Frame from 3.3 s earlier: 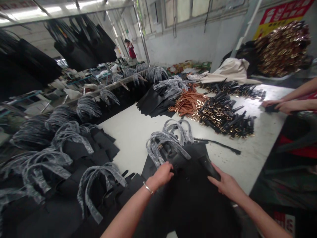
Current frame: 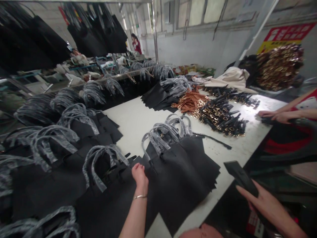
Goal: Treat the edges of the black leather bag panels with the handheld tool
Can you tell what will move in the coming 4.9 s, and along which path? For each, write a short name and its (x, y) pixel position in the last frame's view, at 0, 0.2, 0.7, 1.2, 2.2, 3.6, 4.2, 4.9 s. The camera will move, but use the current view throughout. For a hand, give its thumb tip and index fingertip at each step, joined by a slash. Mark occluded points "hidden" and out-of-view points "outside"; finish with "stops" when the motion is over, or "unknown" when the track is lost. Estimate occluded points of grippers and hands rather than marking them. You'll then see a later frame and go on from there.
black handheld trimmer with hose: hidden (205, 176) (182, 165) (182, 159) (185, 161) (169, 187) (179, 177) (204, 180)
black leather bag panel with wrapped handle: (177, 182) (175, 185) (175, 185) (175, 185) (175, 185) (175, 185) (173, 188) (129, 208)
left hand: (147, 163)/(146, 161) (165, 176)/(165, 171) (180, 191)/(179, 176) (182, 192)/(179, 179) unknown

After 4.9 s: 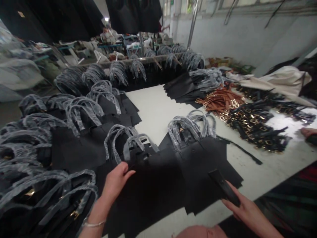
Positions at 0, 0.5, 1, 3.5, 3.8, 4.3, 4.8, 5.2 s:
black handheld trimmer with hose: (225, 188) (210, 168) (198, 169) (214, 171) (210, 176) (215, 179) (211, 190) (218, 191)
black leather bag panel with wrapped handle: (149, 192) (131, 198) stops
black leather bag panel with wrapped handle: (206, 174) (206, 174) (206, 174) (207, 165) (221, 193) (222, 194) (220, 193) (220, 191)
left hand: (132, 169)/(125, 174) (193, 178)/(191, 166) (206, 199)/(203, 182) (193, 165)/(193, 160) (197, 176)/(197, 172) (199, 181)/(198, 176) (199, 185)/(199, 179) (199, 188)/(200, 179)
right hand: (225, 197)/(227, 182) (208, 173)/(209, 163) (197, 174)/(196, 165) (213, 182)/(208, 165) (212, 187)/(208, 171) (213, 190)/(210, 173) (209, 197)/(203, 178) (215, 199)/(209, 178)

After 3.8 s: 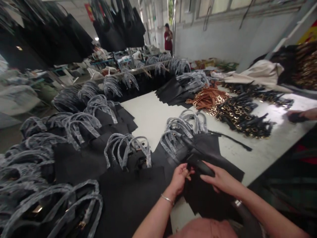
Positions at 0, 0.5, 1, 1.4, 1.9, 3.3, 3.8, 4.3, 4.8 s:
black handheld trimmer with hose: (202, 167) (207, 168) (205, 179) (211, 179) (203, 168) (210, 183) (218, 174) (211, 173) (205, 172)
black leather bag panel with wrapped handle: (211, 178) (211, 179) (211, 179) (210, 177) (210, 177) (212, 178) (211, 177) (224, 168) (195, 188)
left hand: (191, 168)/(191, 165) (192, 173)/(192, 169) (194, 177)/(194, 172) (194, 179)/(195, 171) (192, 174)/(194, 175) (197, 184)/(199, 181) (194, 162)/(191, 153) (198, 149)/(199, 155) (164, 160)/(161, 162)
right hand: (204, 176)/(201, 163) (205, 178)/(203, 164) (202, 185)/(197, 170) (208, 186)/(203, 169) (206, 180)/(204, 164) (211, 194)/(205, 178) (215, 182)/(215, 169) unknown

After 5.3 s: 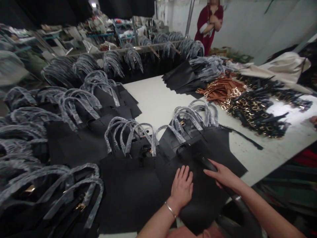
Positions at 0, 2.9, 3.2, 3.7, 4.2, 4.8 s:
black handheld trimmer with hose: (209, 165) hidden (214, 163) (203, 142) (205, 161) (197, 156)
black leather bag panel with wrapped handle: (193, 185) (160, 180) (142, 182) (140, 168) stops
left hand: (195, 185)/(194, 173) (148, 158)/(146, 153) (141, 152)/(139, 146) (192, 169)/(192, 159) (197, 175)/(200, 168) (195, 174)/(195, 165)

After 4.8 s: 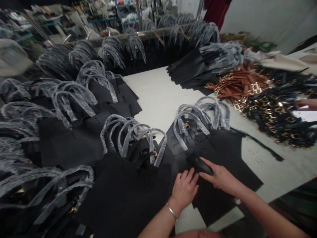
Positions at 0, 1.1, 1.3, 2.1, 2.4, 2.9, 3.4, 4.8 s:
black handheld trimmer with hose: (202, 165) (204, 155) (234, 154) (241, 164) (240, 169) (215, 179) (217, 175) (244, 186)
black leather bag panel with wrapped handle: (216, 177) (216, 177) (216, 177) (216, 177) (213, 169) (225, 179) (218, 187) (210, 183)
left hand: (198, 186)/(199, 175) (198, 192)/(201, 182) (198, 183)/(199, 176) (193, 132)/(194, 134) (198, 138)/(196, 137) (196, 162)/(195, 161) (197, 172)/(197, 169) (209, 154)/(214, 151)
right hand: (202, 173)/(200, 160) (202, 160)/(202, 148) (227, 157)/(229, 148) (238, 168)/(239, 156) (239, 175)/(238, 161) (214, 188)/(208, 169) (217, 187)/(214, 168) (242, 192)/(243, 177)

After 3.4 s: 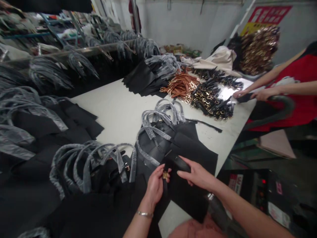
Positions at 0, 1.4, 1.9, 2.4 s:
black handheld trimmer with hose: (181, 164) (202, 162) hidden hidden
black leather bag panel with wrapped handle: (186, 173) (181, 173) (219, 146) (189, 183)
left hand: (167, 169)/(167, 166) (175, 148)/(178, 144) (191, 136)/(196, 139) (159, 178)/(166, 174)
right hand: (181, 175)/(178, 159) (200, 168)/(201, 156) unknown

